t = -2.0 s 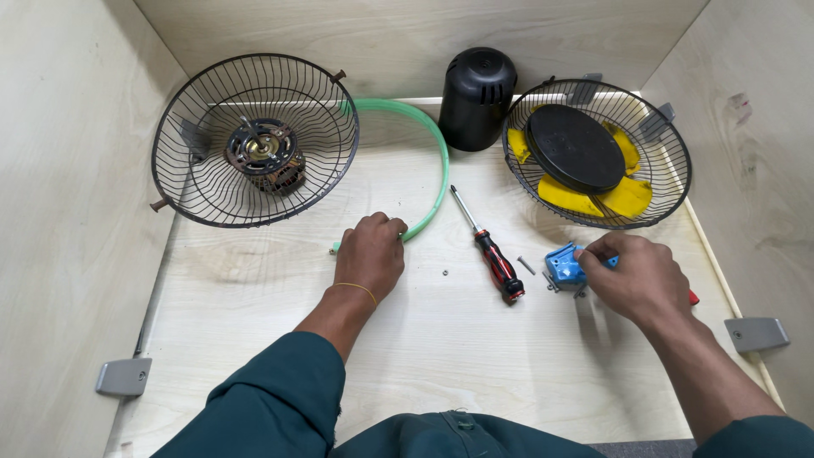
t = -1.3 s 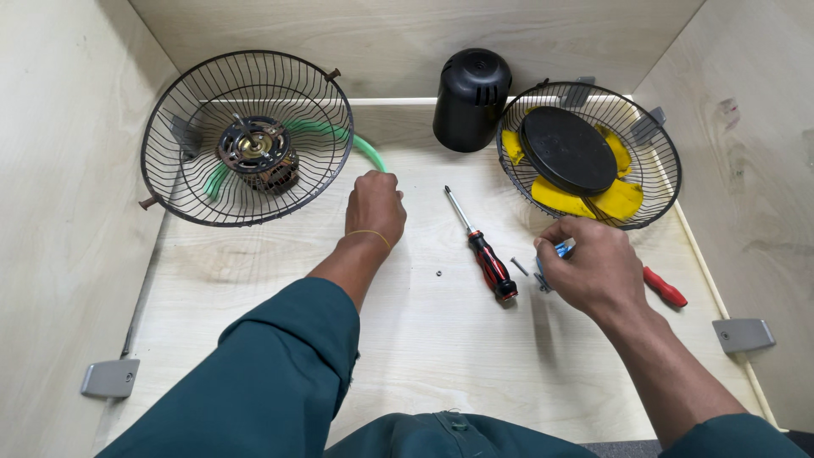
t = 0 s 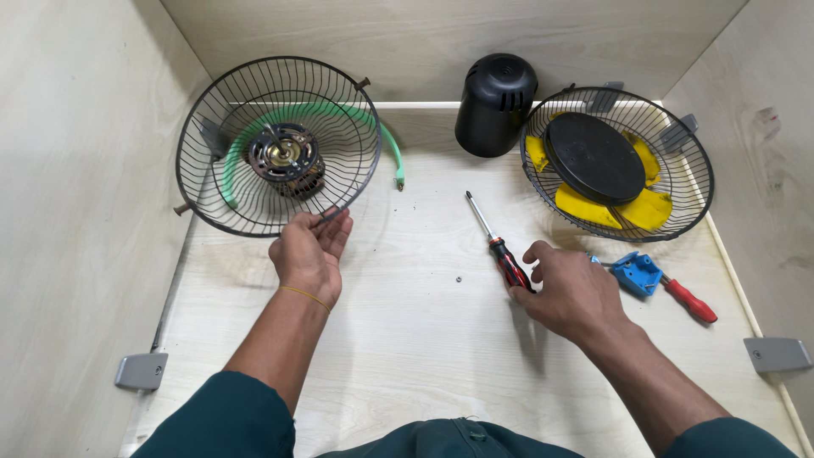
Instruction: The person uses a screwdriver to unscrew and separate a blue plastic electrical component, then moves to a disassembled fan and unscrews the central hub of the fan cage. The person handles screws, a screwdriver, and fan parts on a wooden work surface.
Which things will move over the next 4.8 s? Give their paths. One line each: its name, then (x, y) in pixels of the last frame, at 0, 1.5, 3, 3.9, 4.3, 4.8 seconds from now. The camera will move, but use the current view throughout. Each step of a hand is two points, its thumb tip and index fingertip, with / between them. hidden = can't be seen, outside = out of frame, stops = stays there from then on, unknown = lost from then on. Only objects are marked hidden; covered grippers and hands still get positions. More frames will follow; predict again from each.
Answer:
wire fan cage with motor: (281, 151) (435, 236) (440, 236) stops
black and red screwdriver: (502, 254) (526, 176) (462, 197) (455, 194) (432, 204) (441, 217)
left hand: (310, 216)/(324, 212) (436, 255)/(425, 207) (435, 265)/(436, 252) (432, 265)/(434, 257) (447, 260)/(447, 252) (443, 266)/(436, 242)
right hand: (516, 297)/(532, 264) (542, 145)/(579, 117) (453, 190)/(466, 145) (440, 183)/(461, 138) (426, 194)/(402, 148) (446, 225)/(409, 185)

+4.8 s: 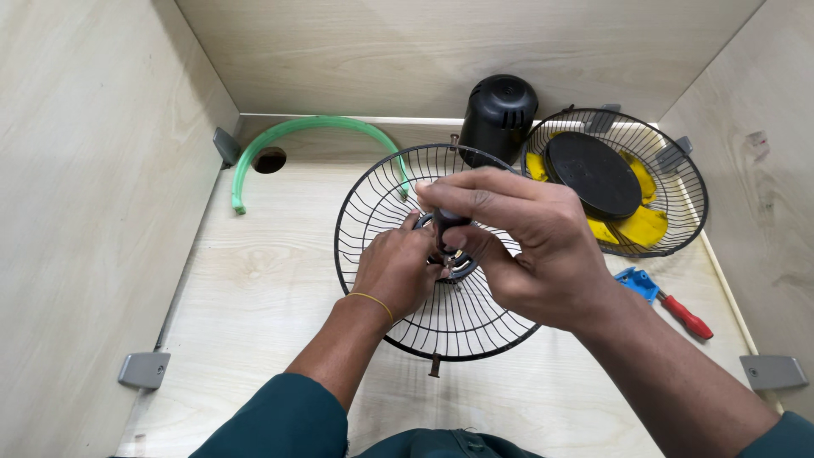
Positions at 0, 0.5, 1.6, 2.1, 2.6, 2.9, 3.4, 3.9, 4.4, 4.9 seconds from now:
black and red screwdriver: (449, 226) (464, 205) (451, 220) (455, 215) (454, 223) (450, 229) (452, 219) stops
left hand: (445, 276)/(439, 253) (445, 279)/(445, 265) (445, 281)/(439, 257) (447, 279)/(445, 256) (449, 276)/(451, 235) (449, 276)/(431, 263) (446, 280)/(445, 248) (445, 282)/(444, 254) (447, 279)/(446, 260) (446, 277)/(445, 253)
right hand: (454, 234)/(422, 195) (456, 217)/(449, 166) (462, 233)/(428, 184) (466, 223)/(440, 180) (444, 247)/(429, 191) (446, 256)/(423, 196) (472, 221)/(438, 178) (461, 226)/(428, 195) (444, 240)/(425, 191) (468, 218)/(437, 167)

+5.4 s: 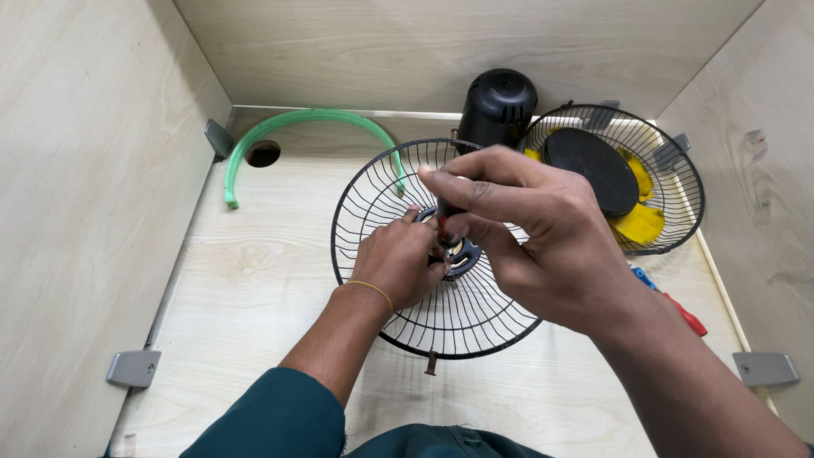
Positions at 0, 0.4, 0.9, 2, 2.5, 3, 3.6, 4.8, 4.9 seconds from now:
black and red screwdriver: (448, 216) (441, 215) (442, 220) (445, 227) (437, 223) (446, 225) (537, 188) (492, 214) (492, 215)
left hand: (442, 273)/(437, 243) (443, 275)/(431, 259) (435, 277)/(435, 250) (432, 265)/(430, 269) (435, 258)/(437, 265) (439, 266)/(432, 243) (438, 255)/(435, 249) (437, 254)/(429, 253) (439, 247)/(432, 244)
right hand: (458, 223)/(414, 176) (462, 215)/(422, 166) (462, 224)/(421, 193) (440, 244)/(412, 201) (442, 242)/(410, 198) (458, 228)/(418, 179) (574, 152)/(569, 117) (499, 247)/(512, 222) (504, 248)/(515, 222)

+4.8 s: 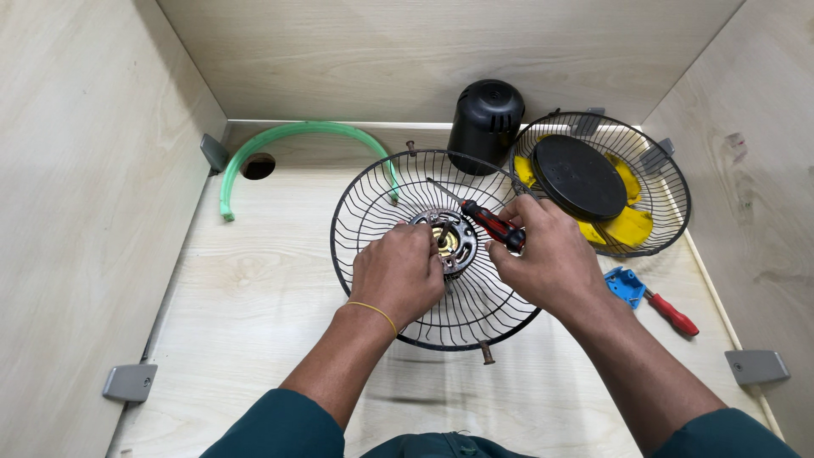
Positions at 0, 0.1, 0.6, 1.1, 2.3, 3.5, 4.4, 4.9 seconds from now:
black and red screwdriver: (485, 219) (485, 220) (478, 214) (478, 214) (478, 214) (478, 214) (513, 154) (489, 190)
left hand: (432, 259)/(424, 258) (434, 252)/(427, 249) (440, 250)/(441, 258) (429, 264)/(439, 244) (430, 275)/(432, 258) (439, 267)/(428, 259) (440, 270)/(441, 256) (445, 261)/(443, 258)
right hand: (492, 250)/(505, 226) (497, 252)/(507, 226) (460, 266)/(453, 247) (512, 227)/(513, 222) (553, 293)/(552, 271) (506, 201)/(509, 166) (536, 121)/(554, 85) (485, 177)/(506, 127)

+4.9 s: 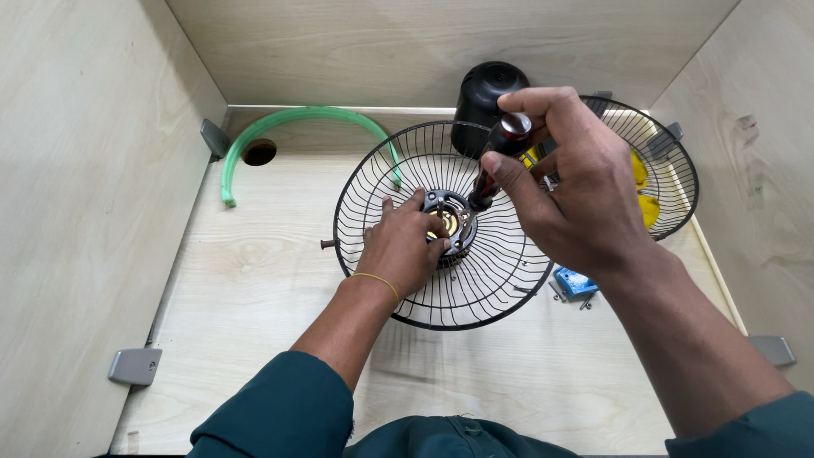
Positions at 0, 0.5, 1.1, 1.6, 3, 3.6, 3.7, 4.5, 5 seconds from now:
black and red screwdriver: (493, 169) (492, 176) (490, 184) (494, 181) (489, 178) (478, 177) (475, 181) (472, 189) (496, 177)
right hand: (489, 158)/(511, 106) (483, 189)/(507, 118) (482, 193)/(511, 120) (485, 189)/(519, 119) (484, 184)/(511, 121) (463, 159)/(496, 126) (464, 165)/(491, 128) (483, 179)/(463, 153) (495, 149)/(482, 100)

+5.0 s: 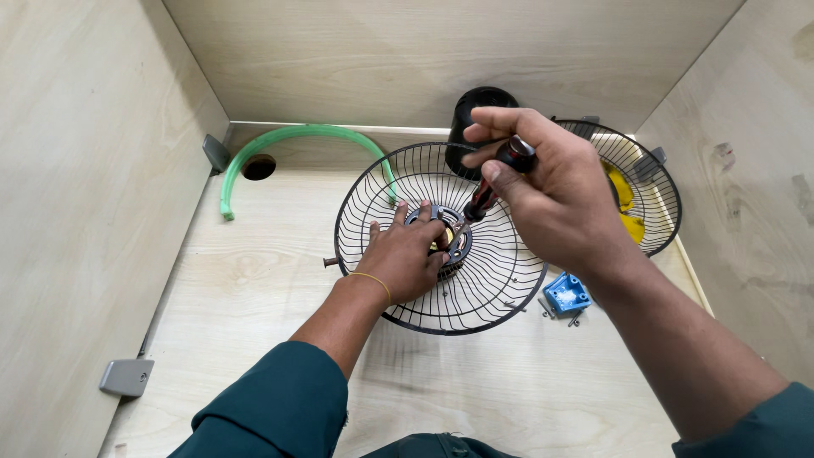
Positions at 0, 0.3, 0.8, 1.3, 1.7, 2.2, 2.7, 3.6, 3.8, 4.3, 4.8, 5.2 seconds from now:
black and red screwdriver: (488, 191) (482, 209) (463, 191) (472, 187) (476, 203) (463, 200) (445, 204) (458, 190) (476, 195) (483, 193) (488, 210) (487, 206)
right hand: (488, 165)/(477, 121) (480, 182)/(485, 187) (489, 117)/(459, 156) (490, 121)/(480, 149) (500, 121)/(491, 166) (453, 117)/(467, 182) (421, 138)/(435, 196) (462, 153)/(449, 143) (474, 158)/(515, 152) (493, 189)/(492, 188) (505, 193)/(492, 191) (513, 211)/(492, 205)

